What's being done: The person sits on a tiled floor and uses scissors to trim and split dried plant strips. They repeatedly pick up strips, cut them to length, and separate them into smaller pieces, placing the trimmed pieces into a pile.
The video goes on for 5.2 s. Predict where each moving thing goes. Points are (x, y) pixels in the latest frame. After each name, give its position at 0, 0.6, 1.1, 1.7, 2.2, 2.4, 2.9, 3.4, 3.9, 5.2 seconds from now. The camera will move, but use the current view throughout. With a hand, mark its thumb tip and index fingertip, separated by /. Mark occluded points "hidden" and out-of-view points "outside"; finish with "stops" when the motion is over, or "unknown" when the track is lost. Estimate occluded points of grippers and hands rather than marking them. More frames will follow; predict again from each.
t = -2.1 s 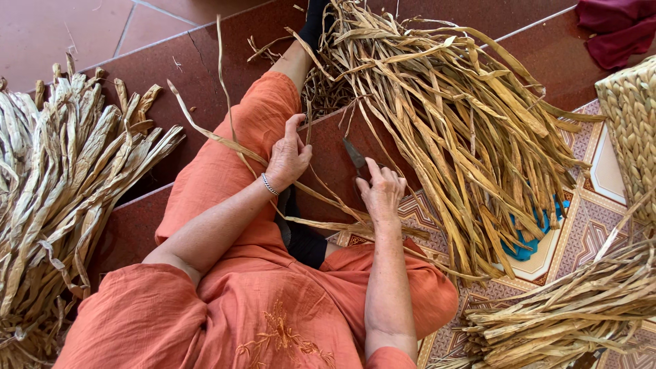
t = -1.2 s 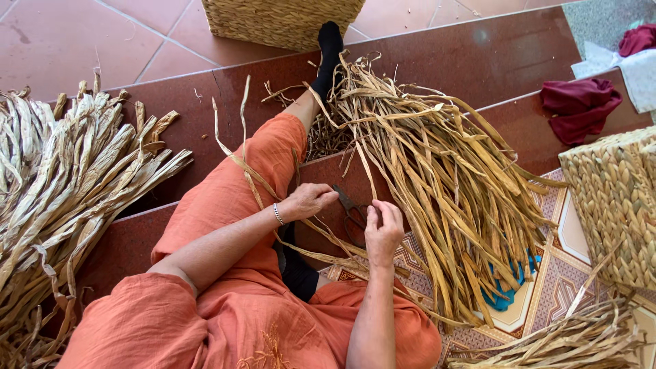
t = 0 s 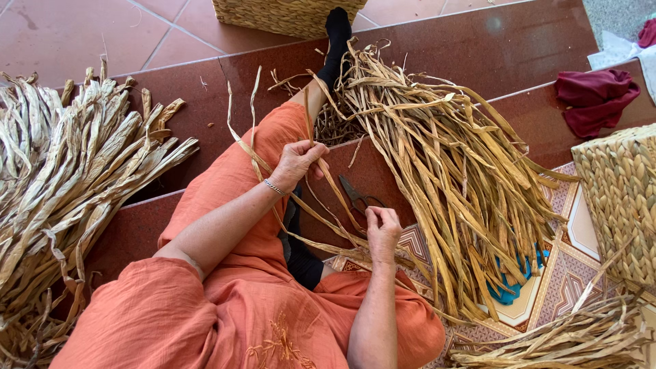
black metal scissors: (359, 201) (360, 200) (363, 205) (359, 205) (381, 198) (376, 197) (376, 196) (421, 230) (454, 289) (384, 243)
small bunch of dried plant strips: (297, 220) (297, 220) (297, 220) (297, 220) (297, 220) (297, 220) (297, 220) (297, 220) (302, 205) (309, 200)
long dried plant strip: (330, 182) (330, 186) (323, 195) (317, 205) (322, 192) (330, 191) (330, 191) (330, 191) (330, 191) hidden
left hand: (320, 146)/(326, 153) (327, 151)/(336, 154) (335, 170)/(339, 175) (334, 183)/(338, 186) (300, 141)/(296, 115) (294, 139)/(282, 100) (338, 222)/(350, 206) (287, 165)/(286, 164) (392, 245)/(393, 238) (395, 210)/(393, 215)
right hand: (367, 211)/(370, 209) (367, 217)/(373, 206) (357, 210)/(363, 190) (351, 206)/(360, 190) (373, 215)/(390, 194) (376, 211)/(387, 189) (368, 208)/(382, 189) (417, 226)/(425, 217) (467, 298)/(453, 272) (377, 232)/(391, 229)

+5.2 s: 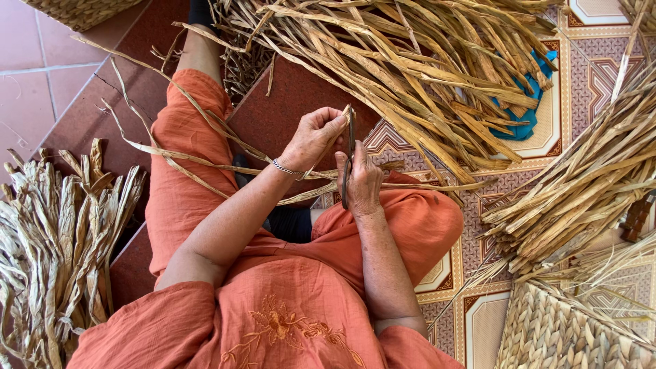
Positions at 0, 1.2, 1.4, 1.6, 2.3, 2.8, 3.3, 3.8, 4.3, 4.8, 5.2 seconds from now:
black metal scissors: (348, 159) (430, 150) (421, 148) (414, 148) (370, 154) (367, 156) (439, 160) (447, 167) (446, 157) (386, 145) (392, 155)
small bunch of dried plant strips: (246, 164) (263, 169) (263, 171) (264, 173) (259, 169) (258, 169) (255, 169) (262, 155) (263, 156) (267, 144) (266, 139)
left hand: (344, 118)/(346, 123) (356, 155)/(354, 155) (354, 161)/(353, 159) (373, 157)/(369, 141) (363, 120)/(362, 124) (360, 123)/(361, 125) (372, 175)/(368, 165) (351, 148)/(347, 147) (352, 156)/(348, 144) (398, 96)/(395, 101) (389, 109)/(384, 107)
right hand: (338, 151)/(355, 138) (413, 142)/(423, 135) (399, 146)/(414, 134) (392, 144)/(407, 132) (360, 149)/(372, 135) (360, 150)/(366, 138) (469, 158)/(435, 136) (453, 145)/(442, 145) (433, 141)/(432, 142) (361, 149)/(365, 144) (396, 146)/(382, 130)

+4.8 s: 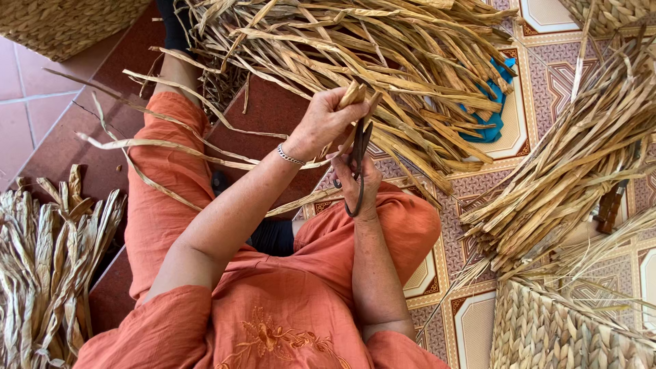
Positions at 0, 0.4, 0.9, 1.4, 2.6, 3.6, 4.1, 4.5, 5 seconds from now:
black metal scissors: (359, 154) (366, 163) (363, 163) (359, 165) (350, 164) (425, 174) (444, 188) (432, 170) (434, 174)
small bunch of dried plant strips: (241, 159) (240, 155) (242, 156) (238, 149) (221, 148) (229, 150) (258, 132) (252, 140) (248, 159)
left hand: (365, 107)/(363, 112) (358, 119)/(354, 118) (361, 125)/(359, 126) (359, 130)/(350, 132) (334, 131)/(330, 134) (331, 171)/(332, 162) (367, 155)/(372, 142) (335, 140)/(335, 134) (315, 161)/(314, 158)
right hand: (335, 158)/(339, 154) (368, 154)/(355, 140) (363, 154)/(349, 150) (365, 153)/(348, 157) (349, 148)/(335, 149) (446, 176)/(418, 159) (481, 193)/(449, 167) (434, 152)/(425, 153) (424, 155)/(431, 146)

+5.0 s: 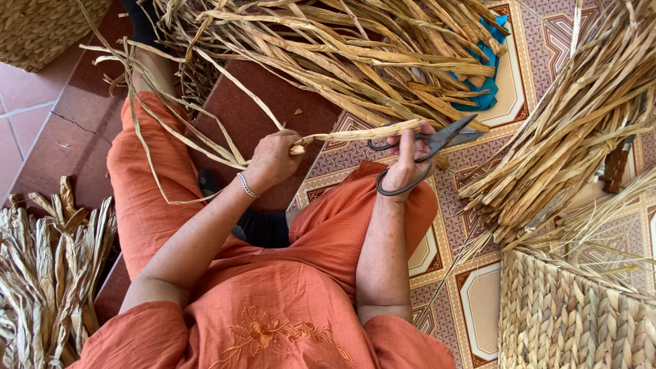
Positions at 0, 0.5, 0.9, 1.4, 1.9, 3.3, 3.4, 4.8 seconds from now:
black metal scissors: (425, 150) (380, 140) (348, 151) (344, 151) (353, 143) (300, 144) (305, 151) (322, 138)
small bunch of dried plant strips: (231, 154) (247, 133) (234, 132) (230, 131) (226, 134) (278, 143) (292, 142) (277, 176)
left hand: (302, 149)/(301, 145) (348, 126)/(344, 117) (333, 112)/(331, 112) (331, 111)/(328, 118) (334, 128)/(331, 130) (392, 211)/(410, 175) (387, 219)/(409, 175) (293, 179)/(283, 178)
right hand: (413, 131)/(420, 120) (365, 132)/(365, 122) (341, 140)/(339, 131) (338, 143)/(336, 141) (348, 133)/(341, 143) (320, 165)/(318, 135) (339, 162)/(335, 135) (400, 134)/(369, 137)

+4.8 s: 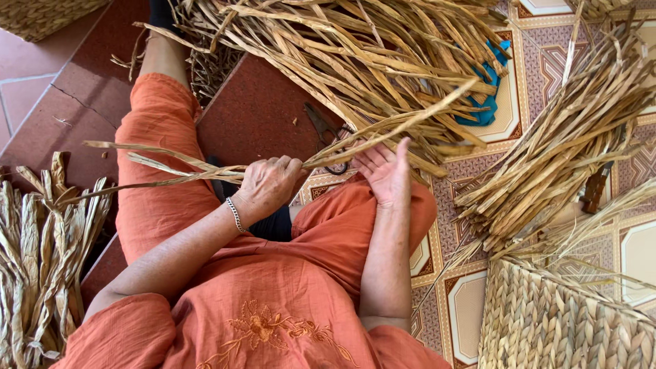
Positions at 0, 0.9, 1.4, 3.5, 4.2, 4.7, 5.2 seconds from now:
small bunch of dried plant strips: (287, 169) (309, 187) (287, 183) (295, 210) (358, 162) hidden hidden
left hand: (303, 173)/(293, 171) (303, 217)/(300, 170) (382, 165)/(372, 146) (259, 251)/(256, 240) (184, 162)/(195, 159) (295, 107)/(299, 90) (287, 148)/(290, 137)
right hand: (408, 139)/(375, 140) (428, 130)/(413, 127) (427, 125)/(408, 125) (448, 32)/(435, 39) (563, 151)/(560, 147) unknown

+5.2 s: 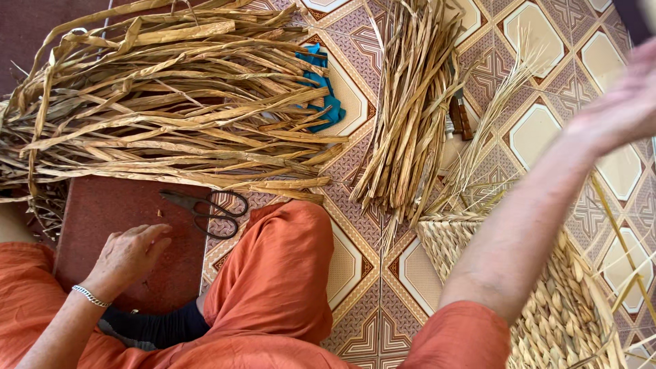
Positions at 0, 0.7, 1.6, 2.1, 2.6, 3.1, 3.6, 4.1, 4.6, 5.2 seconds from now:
black metal scissors: (205, 209) (205, 209) (205, 209) (205, 209) (205, 209) (207, 207) (176, 220) (174, 217) (225, 169) (295, 164)
long tan dried plant strip: hidden (196, 181) (212, 173) (191, 220) (178, 255) (183, 289) (183, 288) (175, 285) (94, 296) (133, 271)
left hand: (167, 242)/(167, 229) (183, 253)/(184, 242) (169, 255)/(170, 251) (125, 203)/(140, 202) (89, 220)/(103, 213) (130, 249)/(141, 245) (136, 245)/(143, 240) (106, 253)/(113, 247) outside (247, 205)/(251, 189)
right hand: (629, 68)/(629, 60) (387, 188)/(390, 174) (234, 185)/(234, 181) (227, 227)/(225, 220) (237, 207)/(248, 206) (234, 215)/(222, 197) (169, 225)/(175, 204) (173, 221)/(180, 206) (237, 157)/(229, 154) (318, 151)/(300, 146)

